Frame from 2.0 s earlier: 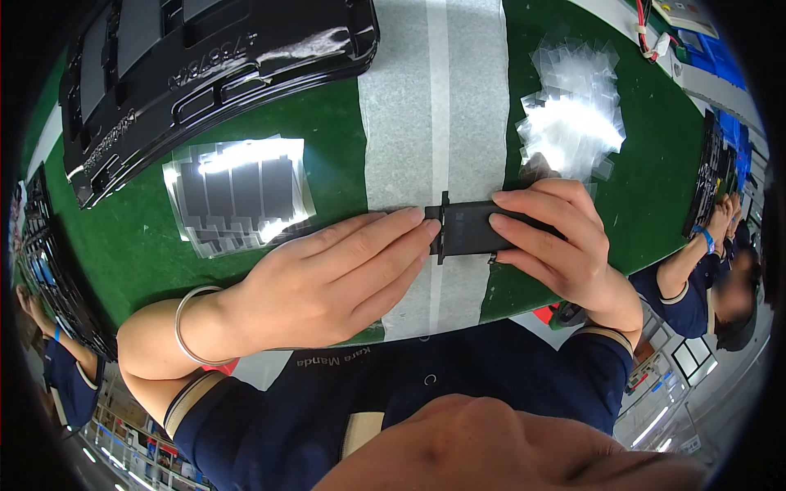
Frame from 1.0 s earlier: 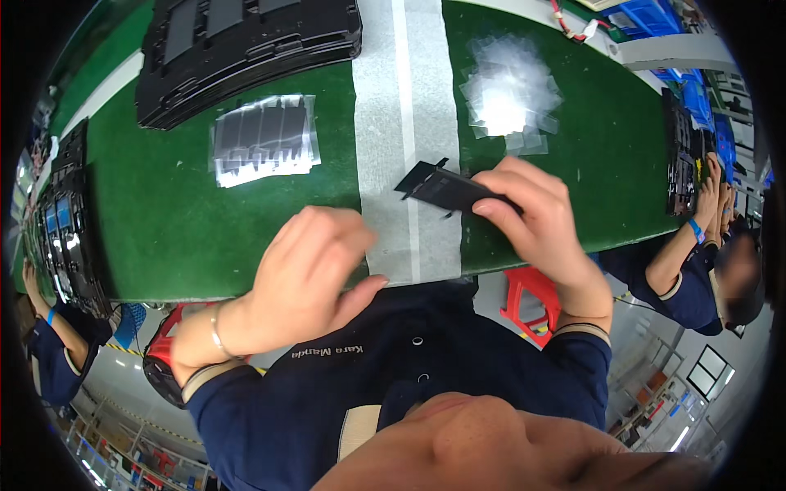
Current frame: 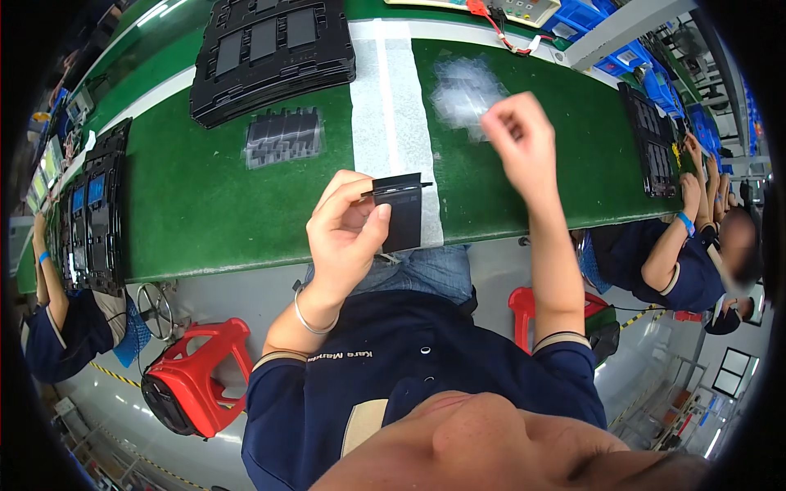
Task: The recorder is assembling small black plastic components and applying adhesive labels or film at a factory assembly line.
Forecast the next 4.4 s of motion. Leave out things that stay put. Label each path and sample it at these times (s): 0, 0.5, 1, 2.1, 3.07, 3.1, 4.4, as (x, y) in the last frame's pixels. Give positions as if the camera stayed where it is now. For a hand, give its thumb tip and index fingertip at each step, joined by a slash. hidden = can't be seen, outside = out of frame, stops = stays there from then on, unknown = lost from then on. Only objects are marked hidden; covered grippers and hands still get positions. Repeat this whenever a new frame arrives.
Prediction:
black phone battery: (400, 218) (434, 213) (445, 210) (424, 209) (417, 211) (417, 210) (414, 204)
black tabbed adhesive label: (397, 185) (438, 203) (445, 205) (425, 204) (435, 187) (435, 186) (426, 173)
left hand: (392, 207)/(388, 184) (409, 209)/(406, 198) (435, 209)/(424, 187) (423, 212)/(424, 188) (423, 218)/(433, 216) (423, 218)/(433, 216) (411, 204)/(427, 207)
right hand: (481, 131)/(485, 126) (431, 219)/(433, 199) (437, 209)/(446, 192) (422, 223)/(445, 186) (426, 201)/(428, 175) (426, 203)/(429, 173) (483, 153)/(443, 186)

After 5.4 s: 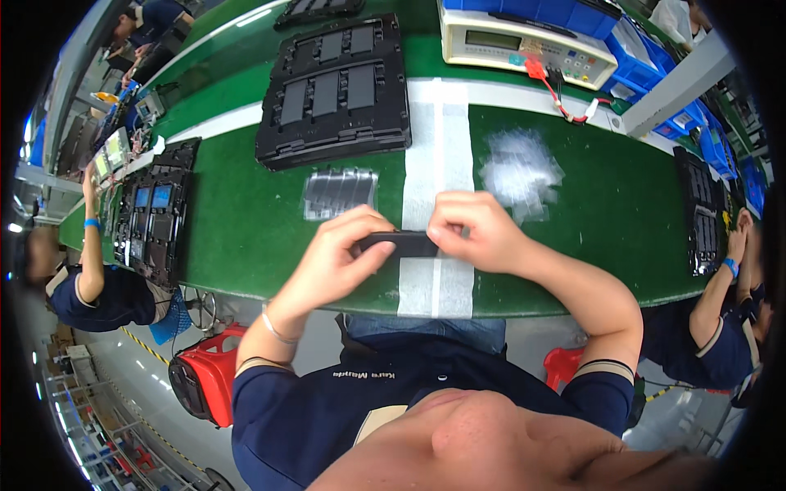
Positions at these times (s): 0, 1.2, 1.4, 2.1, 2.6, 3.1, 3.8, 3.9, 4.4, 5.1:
black phone battery: hidden hidden hidden hidden (318, 78) (325, 93) stops
black plastic battery tray: hidden outside outside outside (326, 69) (330, 83) stops
clear sheet of black labels: (340, 188) (340, 188) (340, 188) (340, 188) (340, 188) (340, 188) (348, 195) (346, 192) (340, 190) (405, 258)
left hand: (392, 246)/(393, 238) outside outside outside (259, 89)/(264, 78) (262, 100)/(250, 88) (344, 216)/(353, 170) (339, 211)/(346, 168) (342, 207)/(356, 162) (402, 243)/(415, 224)
right hand: (430, 233)/(440, 233) (417, 281)/(419, 276) (416, 283)/(420, 277) (422, 280)/(425, 273) (417, 272)/(416, 268) (430, 271)/(426, 265) (428, 274)/(425, 268) (427, 274)/(425, 268) (426, 241)/(419, 228) (467, 266)/(464, 262)

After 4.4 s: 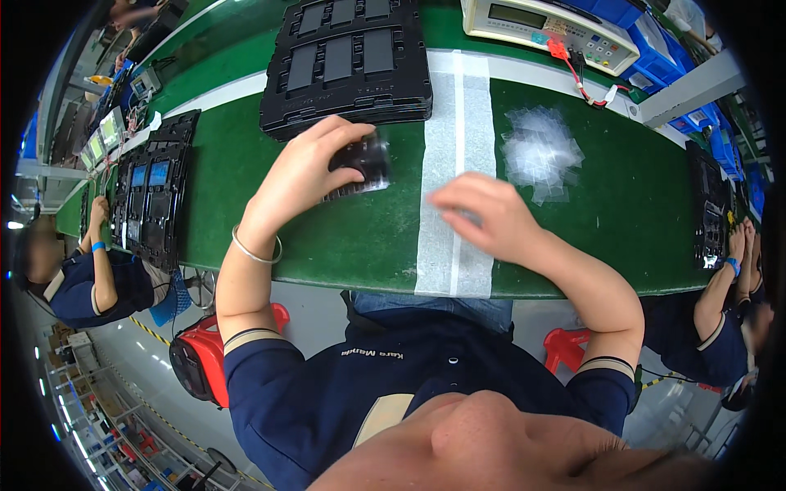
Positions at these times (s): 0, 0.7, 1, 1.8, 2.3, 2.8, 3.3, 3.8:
black phone battery: (377, 52) (377, 52) (377, 52) (468, 134) (478, 180) (490, 220) (489, 225) (482, 208)
clear sheet of black labels: (356, 161) (431, 237) (457, 222) stops
black tabbed adhesive label: hidden (461, 247) (471, 228) stops
left hand: (355, 180)/(372, 132) (421, 219)/(434, 200) (415, 167)/(430, 143) (446, 152)/(459, 144) (470, 188)/(487, 189) (484, 225)/(491, 257) (485, 231)/(490, 254) (483, 211)/(486, 237)
right hand: (446, 218)/(440, 204) (490, 246)/(486, 241) (530, 159)/(524, 148) (491, 139)/(477, 150) (498, 165)/(502, 176) (539, 194)/(467, 159) (569, 188)/(474, 140) (503, 174)/(510, 179)

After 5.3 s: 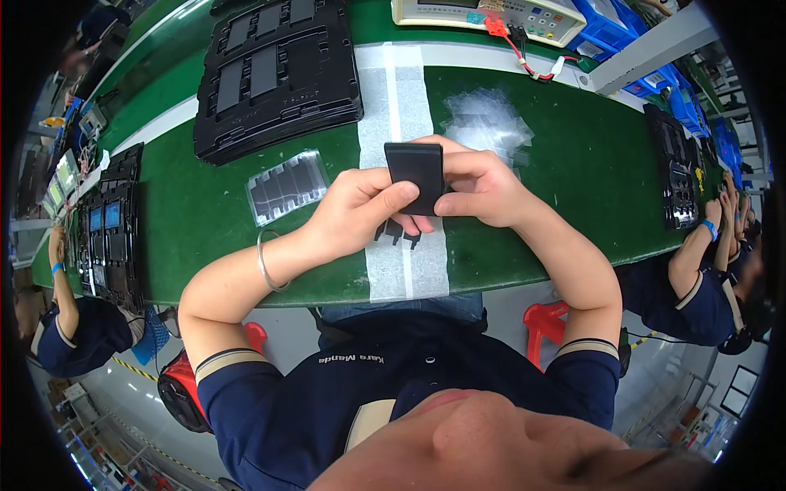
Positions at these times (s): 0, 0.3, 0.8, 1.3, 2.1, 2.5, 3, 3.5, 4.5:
black phone battery: (415, 179) (411, 189) (450, 206) (454, 215) (448, 214) (448, 215) (449, 217) (447, 210) (415, 277)
clear sheet of black labels: (395, 232) (395, 232) (370, 211) (374, 216) (375, 215) (376, 216) (375, 215) (378, 184) (414, 204)
black tabbed adhesive label: (411, 237) (411, 237) (400, 213) (407, 222) (409, 223) (409, 223) (409, 222) (411, 197) (415, 260)
left hand: (410, 187)/(427, 210) (408, 212)/(417, 202) (367, 270)/(380, 228) (363, 274)/(385, 228) (365, 274)/(388, 230) (366, 272)/(389, 229) (366, 273)/(388, 228) (383, 309)/(397, 279) (404, 272)/(402, 259)
right hand: (434, 216)/(405, 172) (432, 222)/(411, 170) (466, 231)/(451, 197) (469, 238)/(450, 204) (462, 239)/(445, 205) (463, 239)/(445, 204) (464, 239)/(444, 208) (456, 217)/(453, 199) (418, 278)/(422, 256)

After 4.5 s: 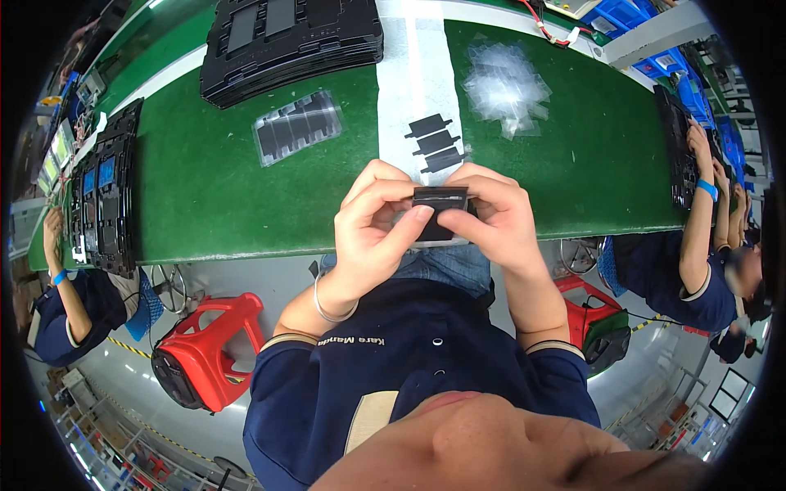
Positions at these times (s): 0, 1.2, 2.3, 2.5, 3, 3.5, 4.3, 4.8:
black phone battery: (437, 217) (455, 216) (441, 209) (440, 209) (441, 200) (438, 209) (437, 211) (431, 211)
black tabbed adhesive label: (440, 196) (459, 203) (442, 193) (441, 195) (443, 191) (459, 172) (457, 180) (448, 186)
left hand: (426, 211)/(425, 195) (430, 211)/(432, 206) (435, 209)/(443, 192) (436, 210)/(444, 190) (440, 208)/(439, 178) (442, 220)/(453, 219) (434, 216)/(449, 228) (434, 220)/(441, 230)
right hand: (440, 219)/(444, 195) (451, 222)/(453, 204) (449, 209)/(460, 188) (456, 204)/(469, 186) (414, 265)/(451, 174) (464, 206)/(467, 186) (466, 210)/(470, 183) (460, 184)/(456, 187)

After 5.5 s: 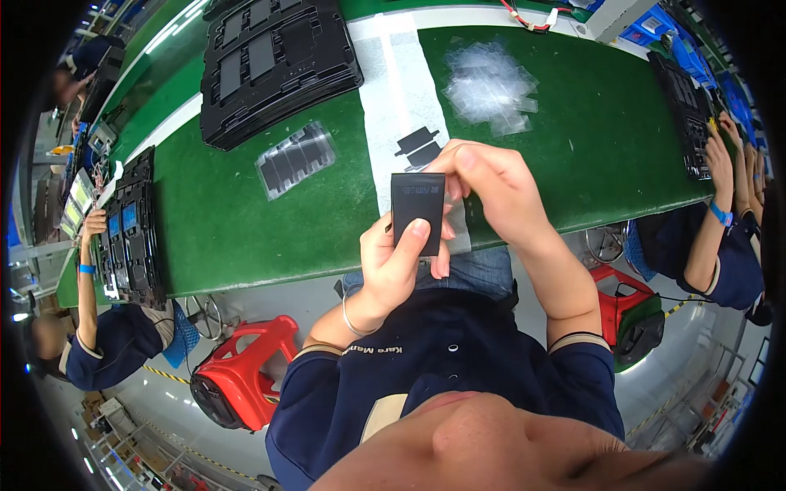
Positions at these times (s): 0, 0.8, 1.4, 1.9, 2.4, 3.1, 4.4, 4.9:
black phone battery: (418, 215) (415, 215) (350, 165) (316, 89) (290, 29) stops
black phone battery: (260, 56) (260, 56) (260, 56) (260, 56) (260, 56) (260, 56) (340, 50) (429, 133)
clear sheet of black labels: (420, 150) (420, 150) (420, 150) (412, 224) (418, 196) (403, 159) (398, 157) hidden
black tabbed adhesive label: (419, 180) (416, 182) (373, 143) hidden hidden hidden hidden hidden
left hand: (420, 220)/(443, 211) (417, 220)/(438, 215) (337, 179)/(344, 169) (274, 21)/(276, 12) (374, 117)/(384, 85) (407, 156)/(422, 148) (323, 61)/(317, 43) (412, 140)/(445, 147)
right hand: (447, 158)/(433, 177) (409, 181)/(407, 184) (446, 217)/(436, 172) (451, 259)/(441, 245) (452, 213)/(445, 206) (434, 142)/(440, 140) (435, 90)/(431, 76) (462, 99)/(426, 94)

